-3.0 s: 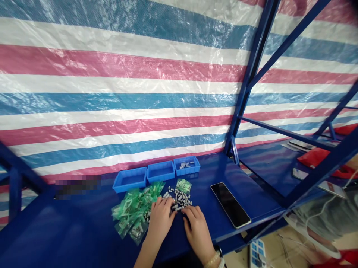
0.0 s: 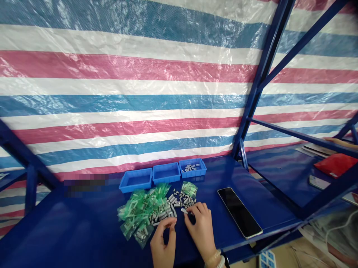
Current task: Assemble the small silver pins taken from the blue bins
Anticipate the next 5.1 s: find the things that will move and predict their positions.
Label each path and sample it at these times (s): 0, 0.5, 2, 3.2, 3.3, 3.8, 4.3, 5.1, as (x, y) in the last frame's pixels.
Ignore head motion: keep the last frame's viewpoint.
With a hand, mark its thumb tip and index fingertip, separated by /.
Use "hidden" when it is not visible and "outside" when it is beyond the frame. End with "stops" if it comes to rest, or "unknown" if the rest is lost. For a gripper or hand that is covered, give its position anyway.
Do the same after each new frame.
small silver pin: (184, 211) (182, 222) hidden hidden hidden hidden hidden hidden
small silver pin: hidden hidden hidden (178, 227) (179, 228) (182, 234) (190, 202) hidden
left hand: (175, 224)/(175, 221) (178, 231)/(177, 221) (161, 240)/(164, 231) (173, 233)/(178, 230) (173, 234)/(175, 229) (178, 238)/(177, 232) (166, 231)/(169, 223) (162, 224)/(164, 224)
right hand: (188, 213)/(186, 214) (183, 223)/(180, 224) (192, 213)/(188, 214) (177, 229)/(178, 231) (179, 229)/(180, 231) (182, 237)/(180, 237) (191, 201)/(188, 203) (192, 209)/(188, 207)

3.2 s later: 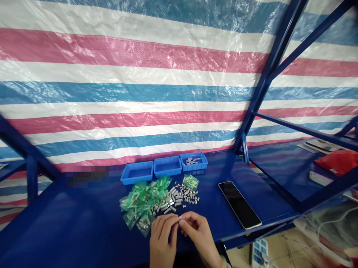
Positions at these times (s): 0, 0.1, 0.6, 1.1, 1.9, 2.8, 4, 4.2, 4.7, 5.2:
small silver pin: (180, 218) (181, 219) (184, 224) (192, 194) hidden hidden hidden hidden hidden hidden
small silver pin: hidden hidden hidden hidden hidden (182, 219) (197, 160) hidden hidden hidden
small silver pin: hidden hidden hidden hidden hidden hidden hidden hidden (169, 216) (181, 220)
left hand: (175, 223)/(179, 220) (175, 225)/(177, 220) (180, 228)/(179, 222) (169, 221)/(171, 214) (163, 214)/(166, 214) (177, 225)/(180, 222) (166, 216)/(168, 208) (163, 213)/(164, 206) (166, 218)/(168, 219) (178, 225)/(181, 225)
right hand: (179, 219)/(179, 221) (181, 219)/(182, 222) (184, 227)/(183, 227) (193, 193)/(189, 195) (193, 201)/(189, 199) (181, 219)/(181, 221) (199, 164)/(196, 161) (195, 167)/(195, 162) (184, 219)/(178, 218) (183, 219)/(182, 220)

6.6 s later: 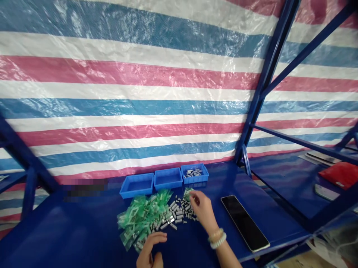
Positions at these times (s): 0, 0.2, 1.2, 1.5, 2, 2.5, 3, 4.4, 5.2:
small silver pin: hidden (174, 226) (184, 238) (191, 222) hidden hidden hidden hidden hidden
right hand: (192, 196)/(189, 192) (180, 229)/(176, 228) (183, 242)/(184, 242) (190, 224)/(187, 222) (190, 192)/(185, 186) (173, 229)/(166, 227) (178, 229)/(174, 227) (194, 186)/(190, 181) (185, 227)/(184, 226)

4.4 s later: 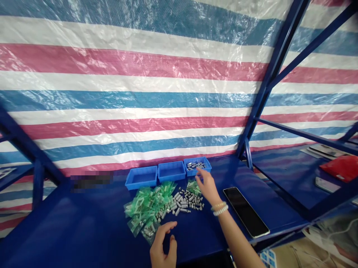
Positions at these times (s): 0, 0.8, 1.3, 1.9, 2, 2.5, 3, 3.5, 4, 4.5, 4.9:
small silver pin: (183, 211) (185, 213) (185, 223) (197, 163) hidden hidden hidden hidden hidden hidden hidden
small silver pin: hidden hidden hidden hidden hidden hidden (187, 223) (186, 230) (194, 217) (199, 165) hidden
left hand: (172, 234)/(176, 224) (177, 235)/(176, 216) (179, 240)/(179, 225) (171, 230)/(173, 217) (171, 229)/(173, 216) (177, 215)/(178, 215) (182, 226)/(185, 226) (184, 230)/(185, 227) (181, 231)/(180, 222) (178, 224)/(180, 220) (181, 223)/(183, 221)
right hand: (196, 178)/(192, 173) (188, 215)/(188, 214) (186, 226)/(187, 227) (198, 167)/(197, 163) (196, 171)/(195, 164) (193, 223)/(186, 227) (190, 222)/(188, 222) (190, 234)/(187, 235) (192, 218)/(191, 216) (199, 167)/(196, 164) (195, 195)/(192, 198)

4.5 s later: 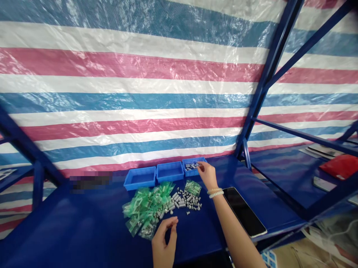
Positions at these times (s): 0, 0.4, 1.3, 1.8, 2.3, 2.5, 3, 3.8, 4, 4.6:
small silver pin: hidden hidden (188, 193) (184, 221) (189, 207) (197, 172) hidden hidden hidden hidden
small silver pin: hidden hidden hidden hidden hidden hidden hidden (182, 205) (184, 216) (183, 224)
left hand: (176, 224)/(178, 220) (179, 223)/(181, 221) (179, 223)/(179, 219) (181, 229)/(181, 219) unknown
right hand: (197, 167)/(195, 165) (193, 195)/(190, 198) (190, 197)/(189, 196) (184, 222)/(181, 223) (188, 207)/(189, 207) (198, 174)/(196, 172) (188, 199)/(184, 200) (187, 208)/(185, 208) (188, 218)/(185, 218) (182, 226)/(185, 222)

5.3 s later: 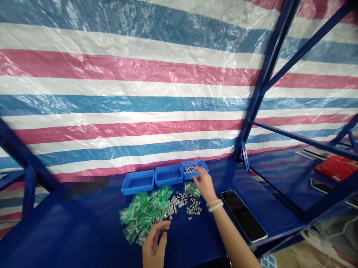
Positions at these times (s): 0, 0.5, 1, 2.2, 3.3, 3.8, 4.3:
small silver pin: hidden hidden hidden hidden (181, 221) (181, 227) (196, 173)
left hand: (167, 230)/(169, 224) (168, 231)/(170, 228) (184, 240)/(184, 222) (174, 238)/(180, 230) (179, 239)/(177, 222) (173, 242)/(173, 230) (174, 233)/(174, 225)
right hand: (193, 177)/(190, 172) (184, 204)/(180, 205) (184, 226)/(181, 226) (179, 201)/(175, 201) (179, 224)/(178, 225) (178, 229)/(181, 226) (197, 175)/(193, 172)

